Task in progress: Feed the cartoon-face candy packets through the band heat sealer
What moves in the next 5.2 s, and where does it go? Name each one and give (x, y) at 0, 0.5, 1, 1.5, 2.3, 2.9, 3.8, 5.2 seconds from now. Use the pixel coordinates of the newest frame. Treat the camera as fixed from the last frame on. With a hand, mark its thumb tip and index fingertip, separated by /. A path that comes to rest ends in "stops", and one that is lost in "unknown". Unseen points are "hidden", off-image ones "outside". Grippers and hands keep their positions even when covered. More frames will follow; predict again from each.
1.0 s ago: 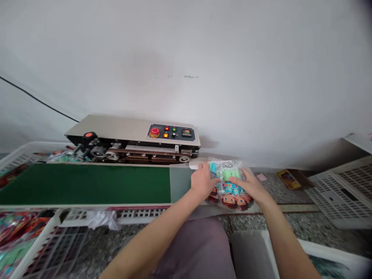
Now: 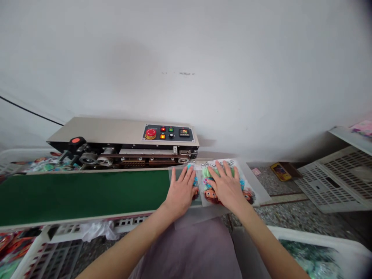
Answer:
cartoon-face packet with blue candy: (191, 181) (157, 182) (157, 182) (157, 182) hidden hidden hidden hidden
cartoon-face candy packet: hidden hidden hidden hidden (194, 182) (171, 184) (46, 190) hidden
left hand: (196, 186)/(197, 173) (191, 182)/(193, 172) (195, 184)/(198, 174) (201, 185)/(204, 174) (197, 187)/(201, 174) (173, 182)/(175, 171) (199, 192)/(197, 177) (201, 161)/(200, 163)
right hand: (210, 179)/(209, 168) (202, 181)/(201, 170) (211, 183)/(205, 174) (206, 184)/(203, 173) (207, 185)/(205, 176) (199, 187)/(197, 175) (210, 175)/(206, 170) (207, 160)/(207, 163)

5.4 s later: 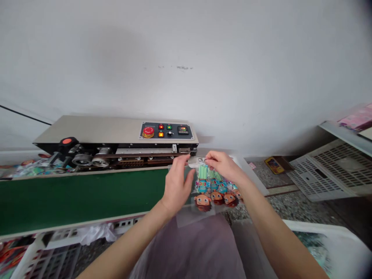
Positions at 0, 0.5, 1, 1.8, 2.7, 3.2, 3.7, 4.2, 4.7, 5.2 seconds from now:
cartoon-face candy packet: (203, 188) (193, 179) (161, 179) (45, 195) hidden hidden hidden hidden hidden hidden
cartoon-face candy packet: hidden hidden hidden (191, 181) (85, 190) (85, 190) hidden hidden hidden hidden
cartoon-face candy packet: hidden hidden hidden hidden (184, 181) (125, 186) (125, 186) hidden hidden hidden
cartoon-face candy packet: hidden hidden hidden hidden hidden (199, 182) (170, 180) (105, 188) (105, 188) hidden
cartoon-face candy packet: hidden hidden hidden hidden hidden hidden hidden (185, 180) (126, 186) (126, 186)
cartoon-face candy packet: hidden hidden hidden hidden hidden hidden hidden hidden (197, 182) (156, 181)
left hand: (194, 170)/(196, 159) (202, 189)/(203, 175) (187, 183)/(188, 173) (199, 189)/(198, 173) (186, 184)/(187, 171) (209, 191)/(207, 175) (192, 184)/(189, 173) (189, 187)/(188, 173) (205, 188)/(204, 174) (204, 191)/(205, 177)
right hand: (205, 161)/(206, 164) (213, 175)/(208, 168) (200, 175)/(200, 165) (206, 178)/(203, 169) (205, 177)/(202, 168) (215, 179)/(212, 172) (203, 177)/(204, 169) (197, 178)/(200, 167) (213, 180)/(216, 168) (211, 181)/(208, 170)

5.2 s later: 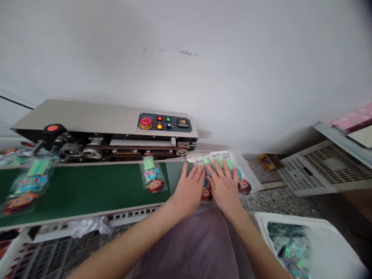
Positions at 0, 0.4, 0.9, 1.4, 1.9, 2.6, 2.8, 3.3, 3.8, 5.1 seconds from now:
cartoon-face candy packet: (203, 183) (201, 185) (194, 198) (226, 207) (214, 191) (199, 176) (194, 175) (162, 173) (91, 182) hidden
cartoon-face candy packet: hidden hidden hidden (208, 177) (186, 175) (91, 182) (91, 182) hidden hidden hidden
cartoon-face candy packet: hidden hidden hidden hidden hidden hidden hidden hidden (191, 175) (17, 172)
left hand: (201, 187)/(203, 172) (202, 189)/(201, 174) (201, 184)/(202, 177) (214, 178)/(214, 171) (188, 181)/(189, 167) (197, 177)/(202, 164) (198, 182)/(203, 170) (187, 176)/(187, 164) (194, 185)/(195, 171) (199, 180)/(203, 172)
right hand: (209, 176)/(206, 166) (202, 164)/(200, 160) (208, 175)/(205, 177) (238, 188)/(239, 194) (229, 182)/(231, 187) (206, 155)/(202, 159) (214, 158)/(209, 154) (200, 175)/(204, 162) (203, 178)/(203, 166) (209, 175)/(212, 166)

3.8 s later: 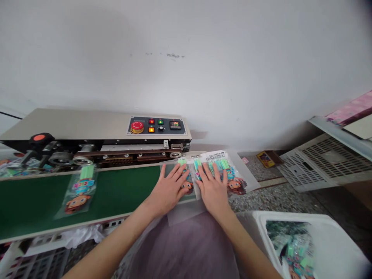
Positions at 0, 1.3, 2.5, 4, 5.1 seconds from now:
bunch of cartoon-face candy packets: (220, 175) (222, 176) (219, 174) (218, 175) (229, 174)
cartoon-face candy packet: (184, 177) outside hidden hidden hidden
cartoon-face candy packet: hidden hidden (188, 175) (76, 189) hidden
cartoon-face candy packet: hidden hidden hidden (179, 178) (11, 192)
left hand: (188, 188)/(189, 173) (193, 182)/(197, 173) (179, 180)/(180, 168) (185, 183)/(187, 170) (181, 184)/(182, 171)
right hand: (198, 179)/(198, 167) (204, 176)/(207, 166) (182, 174)/(191, 163) (200, 178)/(197, 167) (197, 179)/(192, 168)

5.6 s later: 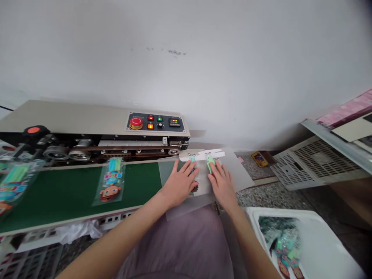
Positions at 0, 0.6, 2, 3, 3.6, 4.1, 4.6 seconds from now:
bunch of cartoon-face candy packets: (216, 172) (205, 175) hidden hidden hidden hidden hidden
cartoon-face candy packet: (191, 175) (134, 179) hidden hidden hidden hidden hidden
cartoon-face candy packet: hidden (197, 178) (56, 187) hidden hidden hidden hidden
cartoon-face candy packet: hidden hidden (166, 175) outside hidden hidden hidden
cartoon-face candy packet: hidden hidden (191, 171) (192, 172) (158, 174) hidden hidden
left hand: (198, 181)/(200, 169) (194, 181)/(194, 169) (170, 179)/(172, 167) (201, 187)/(199, 170) (159, 186)/(163, 172) outside/(248, 258) outside
right hand: (212, 174)/(211, 163) (204, 172)/(205, 165) (189, 174)/(188, 162) (199, 171)/(194, 163) (200, 201)/(195, 189) outside outside

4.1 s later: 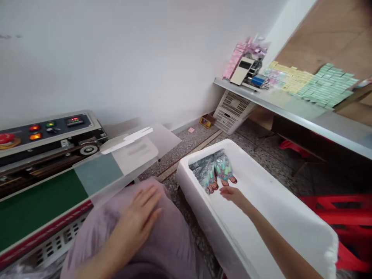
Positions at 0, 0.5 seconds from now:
left hand: (158, 209)/(165, 193) (202, 194)/(205, 188)
right hand: (217, 193)/(218, 191) (217, 212)/(213, 200)

